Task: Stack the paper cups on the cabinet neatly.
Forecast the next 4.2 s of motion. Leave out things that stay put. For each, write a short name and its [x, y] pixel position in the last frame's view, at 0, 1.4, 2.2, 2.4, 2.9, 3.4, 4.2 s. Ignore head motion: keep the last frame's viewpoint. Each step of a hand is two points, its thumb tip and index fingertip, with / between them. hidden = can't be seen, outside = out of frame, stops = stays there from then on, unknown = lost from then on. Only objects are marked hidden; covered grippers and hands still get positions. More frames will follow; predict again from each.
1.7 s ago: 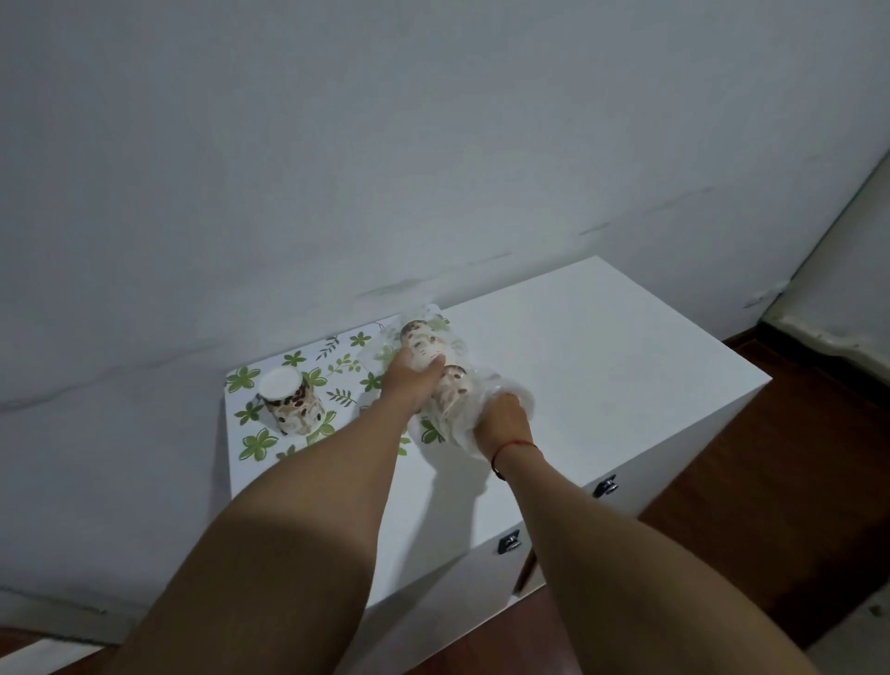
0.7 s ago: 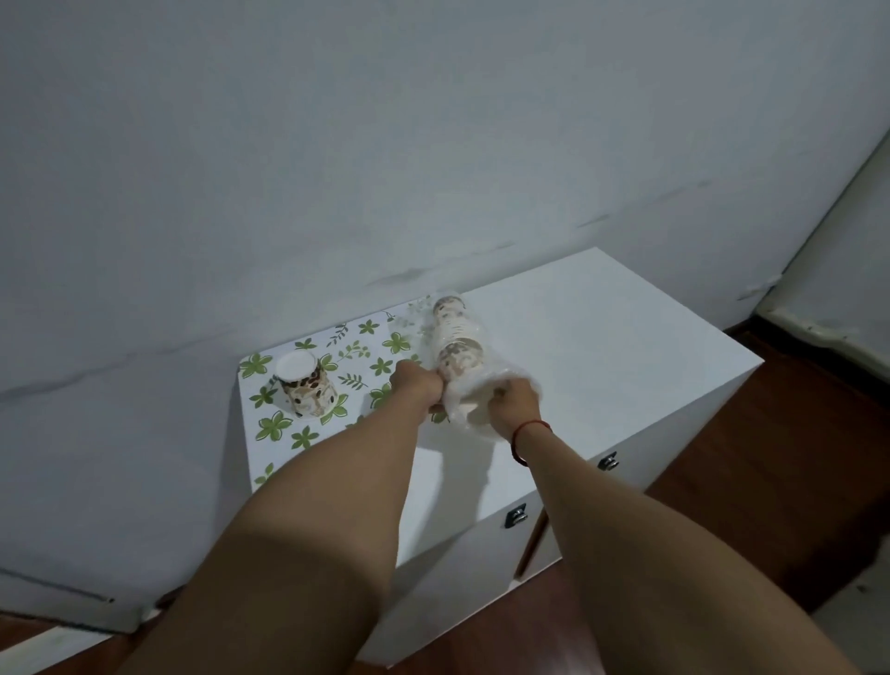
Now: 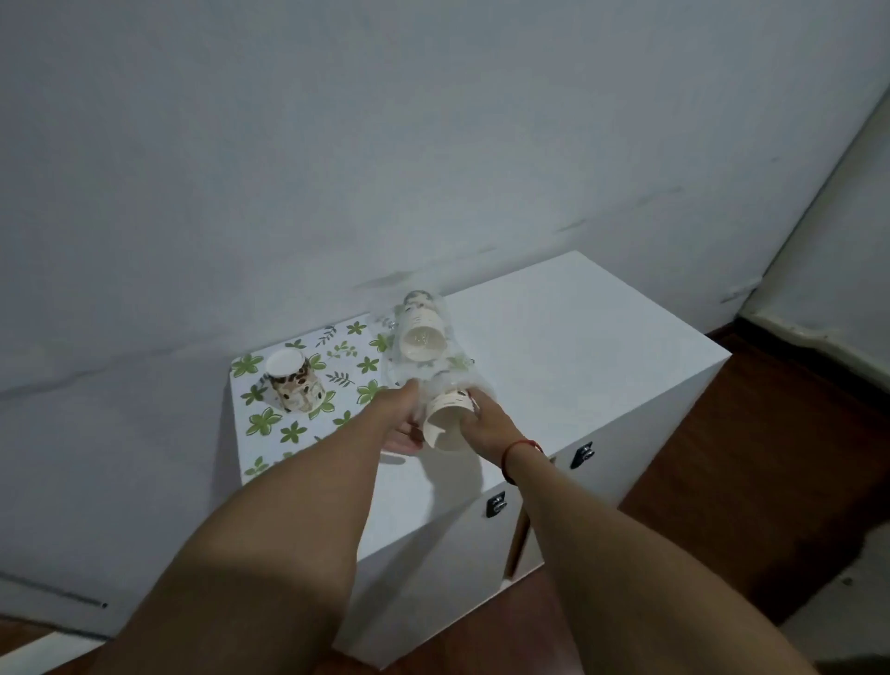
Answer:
short stack of patterned paper cups: [451, 416] [287, 333] [267, 350] [280, 363] [287, 360] stops
tall stack of patterned paper cups: [421, 327] [421, 327] [421, 327] [421, 327] [421, 327] [435, 324] [451, 342]
clear plastic packaging: [430, 356] [417, 348] [417, 348] [417, 348] [417, 348] [459, 338] [470, 351]
left hand: [415, 383]/[419, 422] [262, 274]/[294, 327] [240, 324]/[269, 342] [257, 349]/[281, 363] [293, 297]/[286, 307] [422, 320]/[407, 315] [435, 306]/[430, 308]
right hand: [457, 422]/[453, 398] [291, 372]/[310, 310] [273, 378]/[284, 337] [276, 394]/[291, 355] [354, 384]/[367, 352] [507, 342]/[510, 336] [466, 348]/[486, 335]

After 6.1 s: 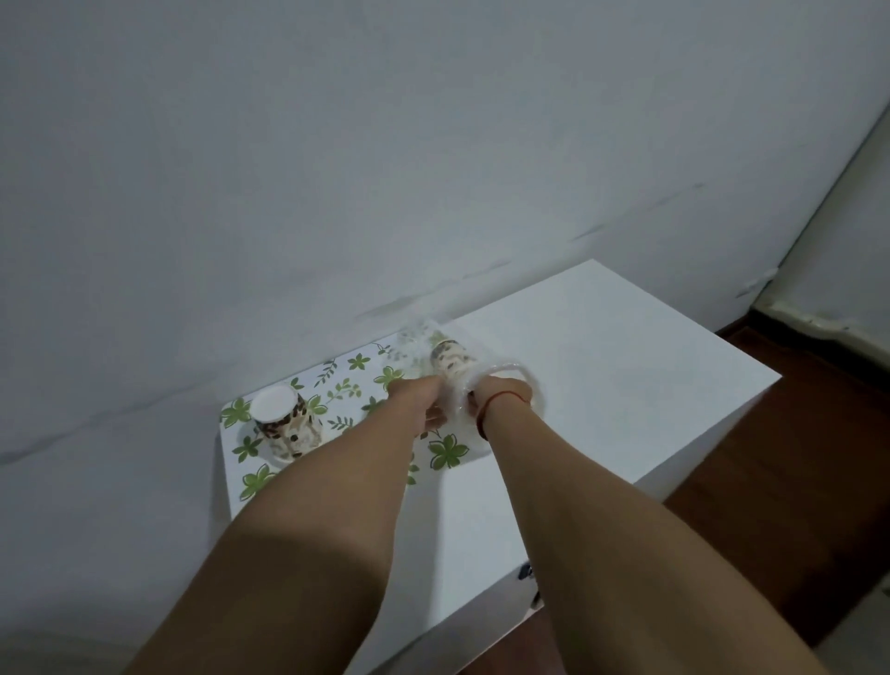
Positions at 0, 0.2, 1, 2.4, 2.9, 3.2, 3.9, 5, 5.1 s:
tall stack of patterned paper cups: hidden [456, 376] [473, 408] [464, 456] [441, 479] [415, 488] [251, 374] [272, 417] [276, 416]
clear plastic packaging: [463, 369] [459, 378] [445, 391] [450, 365] stops
left hand: [448, 399]/[437, 398] [440, 399]/[430, 392] [437, 423]/[438, 413] [439, 434]/[436, 453] [420, 435]/[429, 452] [376, 433]/[405, 459] [187, 296]/[227, 316] [230, 381]/[260, 386] [231, 381]/[260, 384]

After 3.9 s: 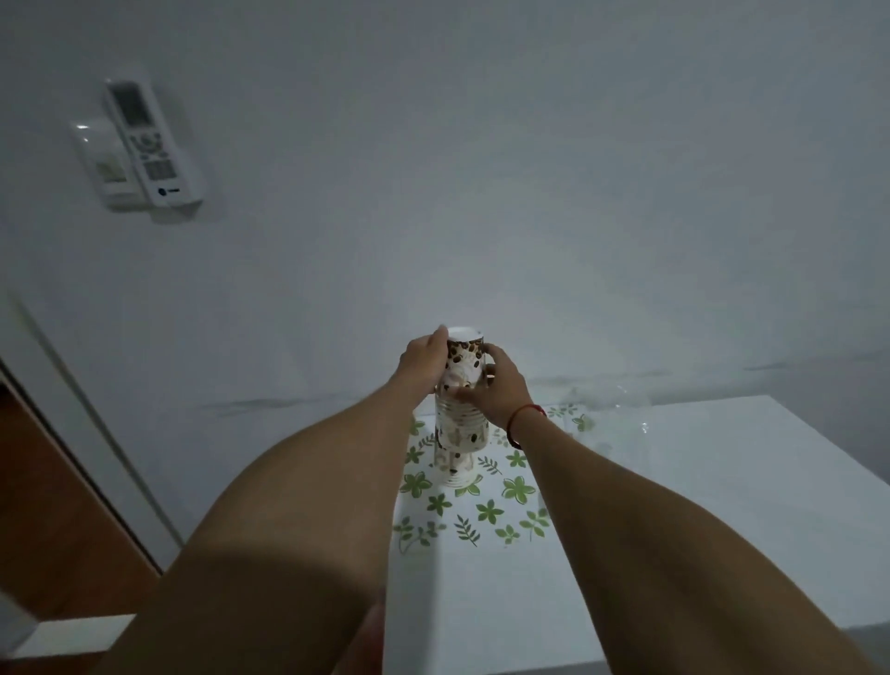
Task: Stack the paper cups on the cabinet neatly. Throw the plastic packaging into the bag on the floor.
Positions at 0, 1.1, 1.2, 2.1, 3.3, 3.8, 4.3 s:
tall stack of patterned paper cups: [462, 388] [452, 429] [455, 430] [457, 420] [457, 420] [457, 420] hidden
clear plastic packaging: [605, 422] [605, 422] [605, 422] [605, 464] [655, 437] [515, 310] [195, 371]
left hand: [445, 326]/[456, 346] [435, 393]/[450, 404] [435, 394]/[450, 403] [583, 408]/[574, 393] [622, 401]/[599, 386] [476, 267]/[464, 259] [179, 333]/[165, 326]
right hand: [450, 390]/[471, 354] [439, 435]/[470, 409] [439, 435]/[471, 410] [613, 501]/[644, 479] [710, 418]/[751, 413] [580, 291]/[601, 262] [267, 328]/[294, 297]

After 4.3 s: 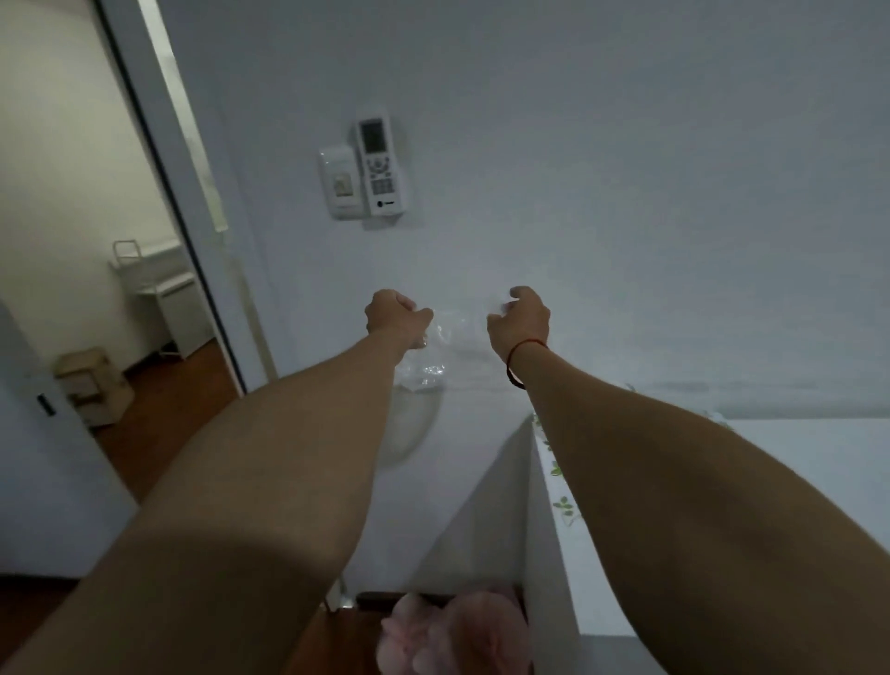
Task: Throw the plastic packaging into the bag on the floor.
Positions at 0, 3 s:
clear plastic packaging: [445, 347] [472, 643]
left hand: [424, 317]/[415, 310] [459, 639]/[461, 637]
right hand: [497, 315]/[511, 292] [483, 644]/[489, 643]

